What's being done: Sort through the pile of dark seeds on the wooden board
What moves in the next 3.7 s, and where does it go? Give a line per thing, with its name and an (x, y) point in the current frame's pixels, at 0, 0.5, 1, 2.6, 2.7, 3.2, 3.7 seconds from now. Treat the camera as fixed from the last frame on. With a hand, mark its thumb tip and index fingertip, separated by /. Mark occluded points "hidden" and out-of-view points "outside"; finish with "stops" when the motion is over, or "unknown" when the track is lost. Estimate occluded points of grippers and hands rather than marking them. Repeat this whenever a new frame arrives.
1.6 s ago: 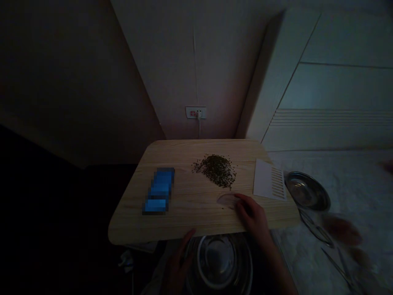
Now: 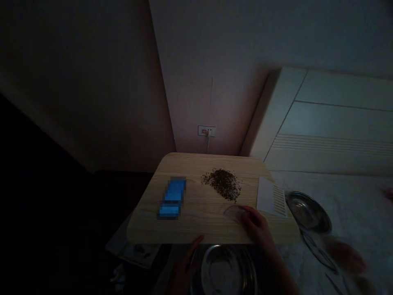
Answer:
clear semicircular plastic scraper: (234, 212) (235, 210) (242, 208) (263, 213) (261, 207) (244, 202) (242, 201)
large stainless steel bowl: (223, 272) (225, 264) (226, 257) hidden (223, 251) (218, 240) (217, 237)
right hand: (245, 216)/(241, 209) (246, 214)/(243, 208) (251, 214)/(250, 210) (267, 222)/(270, 217) (265, 216)/(268, 211) (248, 210)/(250, 205) (247, 208)/(249, 203)

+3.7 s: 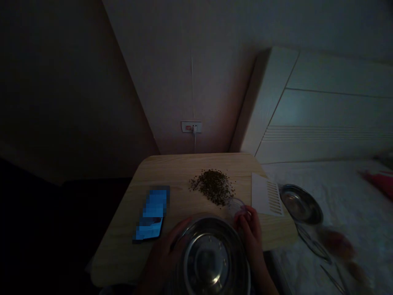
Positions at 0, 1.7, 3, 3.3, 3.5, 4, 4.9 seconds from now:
clear semicircular plastic scraper: (236, 207) (242, 204) stops
large stainless steel bowl: (210, 257) (225, 292) outside outside (230, 294) stops
left hand: (186, 235)/(191, 220) (200, 280)/(207, 261) (198, 294)/(206, 271) unknown
right hand: (242, 217)/(244, 209) (252, 210)/(249, 203) stops

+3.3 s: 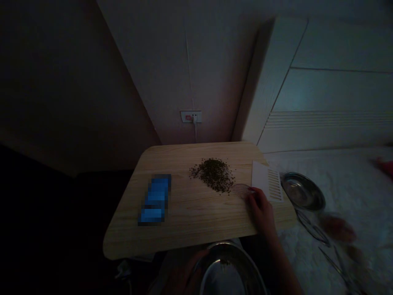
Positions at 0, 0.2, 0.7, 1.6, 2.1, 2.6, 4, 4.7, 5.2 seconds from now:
clear semicircular plastic scraper: (242, 190) (242, 190) (242, 190) (242, 191) (241, 191) (242, 190) (237, 193) (238, 193) (236, 196)
right hand: (252, 196)/(250, 189) (251, 196)/(249, 189) (252, 196)/(250, 189) (251, 196)/(249, 189) (251, 197)/(249, 190) (250, 196)/(249, 189) (248, 198)/(245, 191) (249, 199)/(245, 191) (247, 200)/(242, 193)

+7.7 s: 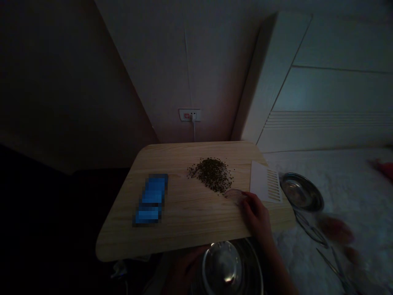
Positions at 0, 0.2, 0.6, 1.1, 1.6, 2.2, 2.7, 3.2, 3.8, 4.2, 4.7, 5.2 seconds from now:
large stainless steel bowl: (226, 266) (227, 267) (226, 266) (227, 267) (226, 268) (227, 267) (226, 271) (226, 268) (223, 274) (225, 273) (225, 277) (227, 278)
left hand: (201, 258)/(211, 247) (202, 260)/(210, 248) (200, 256)/(203, 235) (200, 252)/(203, 234) (200, 252)/(204, 234) (200, 253)/(205, 234) (199, 251)/(204, 232) (198, 248)/(204, 232) (199, 247)/(205, 231) (199, 247)/(205, 231) (200, 250)/(206, 232) (201, 250)/(206, 232)

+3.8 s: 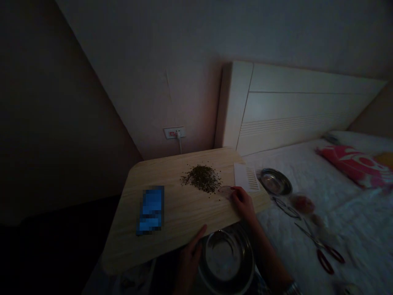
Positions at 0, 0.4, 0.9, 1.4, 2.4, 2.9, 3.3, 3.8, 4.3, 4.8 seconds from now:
clear semicircular plastic scraper: (226, 192) (226, 194) (225, 194) (226, 195) (224, 197) (222, 201) (223, 211) (221, 219) (218, 197) (220, 196)
right hand: (235, 195)/(231, 189) (235, 195)/(231, 190) (235, 196)/(231, 191) (235, 196)/(231, 191) (234, 198)/(229, 192) (232, 201)/(227, 195) (233, 210)/(228, 204) (232, 215)/(226, 210) (228, 196)/(223, 192) (228, 196)/(224, 191)

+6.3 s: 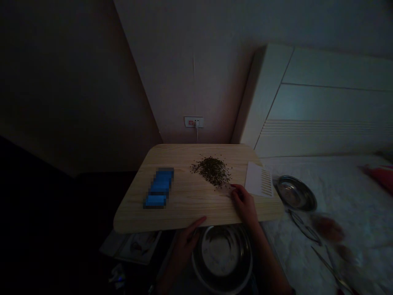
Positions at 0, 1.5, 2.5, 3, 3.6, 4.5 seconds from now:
clear semicircular plastic scraper: (227, 189) (220, 199) (230, 197) (244, 186) (240, 188) (236, 191)
right hand: (236, 193)/(232, 186) (230, 199)/(225, 192) (241, 199)/(238, 192) (252, 193)/(251, 186) (248, 194)/(247, 186) (246, 195)/(244, 188)

